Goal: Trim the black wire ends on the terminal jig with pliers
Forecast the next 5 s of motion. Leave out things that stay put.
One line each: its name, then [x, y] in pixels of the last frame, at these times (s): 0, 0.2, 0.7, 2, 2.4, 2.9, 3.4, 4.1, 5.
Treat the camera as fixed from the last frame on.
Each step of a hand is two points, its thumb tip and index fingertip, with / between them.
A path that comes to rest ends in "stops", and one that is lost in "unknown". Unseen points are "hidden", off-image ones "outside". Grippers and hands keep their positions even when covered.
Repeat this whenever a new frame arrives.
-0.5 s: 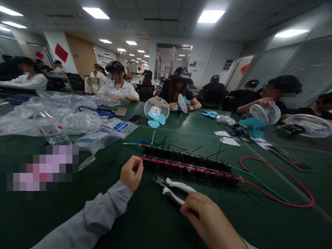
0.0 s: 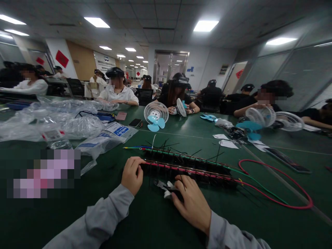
white-handled cutting pliers: [169, 188] [168, 188] [168, 188] [165, 196] [167, 190] [167, 181] [167, 182] [169, 182] [166, 184]
left hand: [139, 167]/[145, 164] [144, 173]/[150, 172] [151, 173]/[154, 173] [134, 165]/[138, 162] [147, 172]/[152, 166] [149, 172]/[151, 172] [150, 174]/[152, 175] [150, 176]/[153, 173] [153, 181]/[153, 184]
right hand: [175, 192]/[174, 187] [172, 197]/[174, 189] [172, 199]/[172, 195] [168, 205]/[168, 202] [171, 199]/[171, 195] [174, 194]/[171, 188] [173, 193]/[172, 190] [176, 195]/[171, 185] [173, 196]/[169, 186]

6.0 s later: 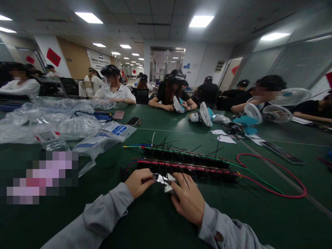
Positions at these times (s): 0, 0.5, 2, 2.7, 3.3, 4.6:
right hand: [175, 194]/[170, 186] [174, 194]/[170, 186] [173, 193]/[172, 188] [173, 193]/[171, 187] [173, 194]/[172, 188] [173, 192]/[172, 177]

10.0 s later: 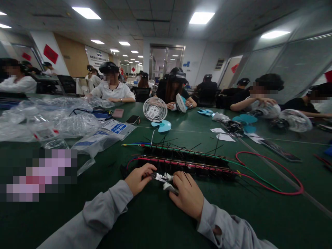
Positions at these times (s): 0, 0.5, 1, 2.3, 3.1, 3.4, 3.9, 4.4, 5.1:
right hand: [172, 189]/[173, 185] [172, 189]/[173, 184] [171, 189]/[170, 176] [168, 188]/[172, 183] [168, 188]/[172, 185] [168, 188]/[172, 183] [169, 188]/[171, 183] [169, 188]/[172, 183] [165, 190]/[171, 177]

